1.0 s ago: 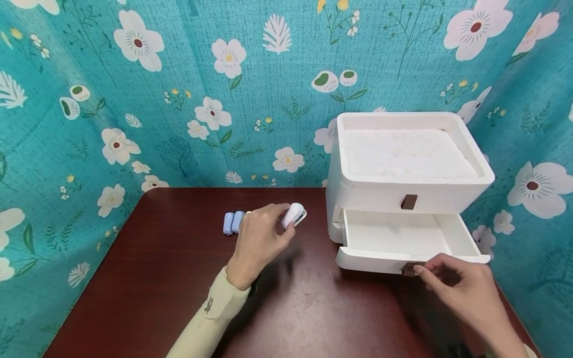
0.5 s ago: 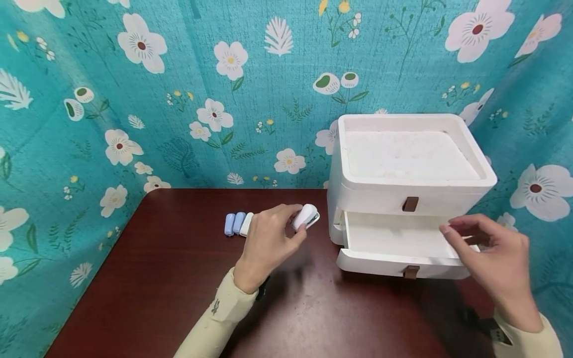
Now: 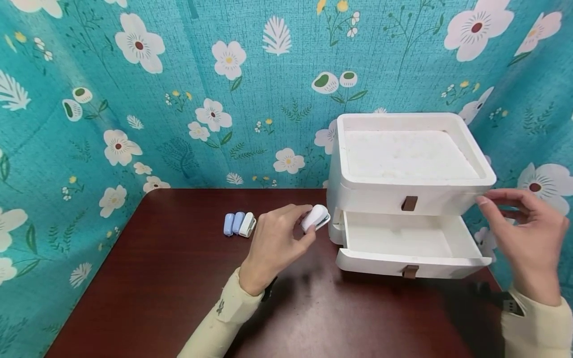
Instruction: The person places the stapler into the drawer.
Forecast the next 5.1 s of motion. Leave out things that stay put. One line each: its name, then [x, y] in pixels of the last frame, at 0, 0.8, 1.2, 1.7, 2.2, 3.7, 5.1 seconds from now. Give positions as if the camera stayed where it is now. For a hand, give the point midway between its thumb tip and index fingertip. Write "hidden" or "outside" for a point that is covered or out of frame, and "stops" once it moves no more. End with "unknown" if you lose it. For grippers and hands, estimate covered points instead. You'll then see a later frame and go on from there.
white mini stapler: [315, 219] [339, 219] [351, 219] [358, 219] [364, 222] [387, 233] [397, 243]
left hand: [316, 218] [341, 218] [351, 218] [359, 219] [365, 221] [386, 224] [398, 241]
right hand: [490, 195] [497, 182] stops

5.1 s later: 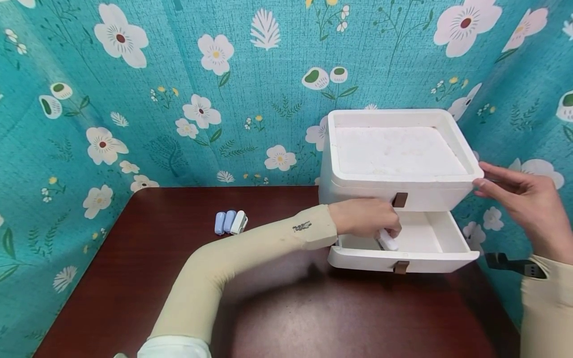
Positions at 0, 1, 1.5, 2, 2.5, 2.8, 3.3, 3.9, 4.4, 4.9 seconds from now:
left hand: [389, 238] [390, 239] [400, 236] [401, 227] [391, 219] [377, 214] [345, 213] [313, 213] [289, 214] [273, 216]

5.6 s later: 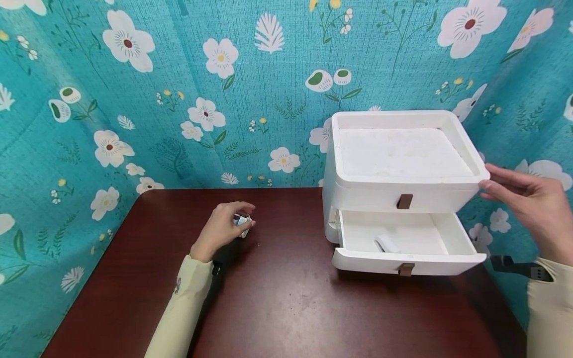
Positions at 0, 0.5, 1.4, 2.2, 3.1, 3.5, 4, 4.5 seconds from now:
white mini stapler: [244, 226] [244, 224] [245, 224] [248, 224] [262, 220] [280, 215] [308, 213] [345, 217]
left hand: [260, 216] [253, 216] [251, 219] [251, 222] [267, 217] [285, 212] [316, 210] [353, 216]

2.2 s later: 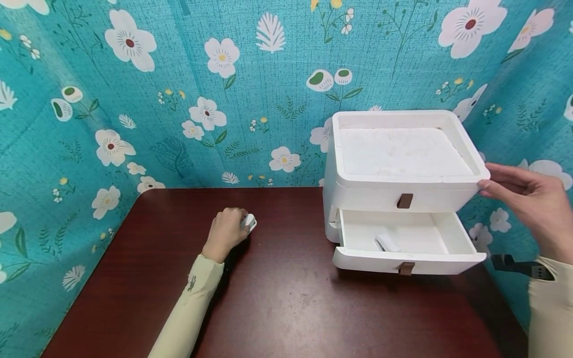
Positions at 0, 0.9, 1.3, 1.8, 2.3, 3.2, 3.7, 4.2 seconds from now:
white mini stapler: [249, 223] [262, 219] [281, 214] [309, 212] [346, 215] [405, 227] [420, 234] [420, 244]
left hand: [252, 222] [267, 216] [286, 211] [317, 209] [353, 215] [410, 220] [436, 227] [439, 235]

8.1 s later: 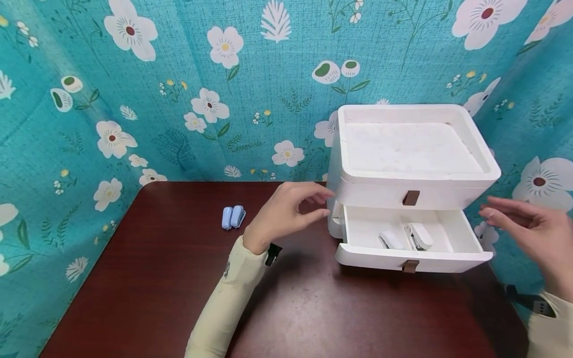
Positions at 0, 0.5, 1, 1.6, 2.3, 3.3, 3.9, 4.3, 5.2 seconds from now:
white drawer with brown tab: [410, 244] [410, 244] [408, 243] [403, 230] [396, 217] stops
left hand: [336, 206] [328, 197] [351, 169] stops
right hand: [492, 207] [479, 254] [481, 259] [473, 237] [469, 210] [432, 231] [397, 243] [394, 243] [401, 261]

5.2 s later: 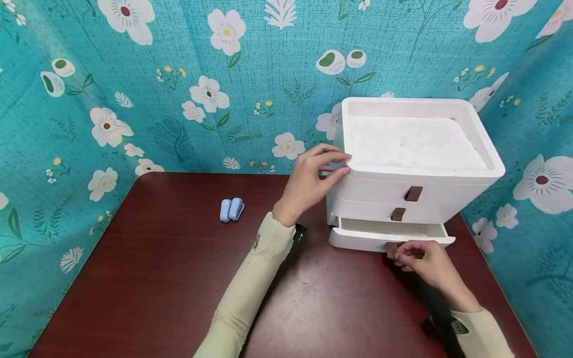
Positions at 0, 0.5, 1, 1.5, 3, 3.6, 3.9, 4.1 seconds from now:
white drawer with brown tab: [390, 236] [395, 252] [398, 257] stops
left hand: [355, 164] [355, 164] [355, 164] [355, 165] [340, 168] [315, 178] [301, 182] [291, 183]
right hand: [401, 257] [408, 286] [412, 298] [417, 280] [504, 169] stops

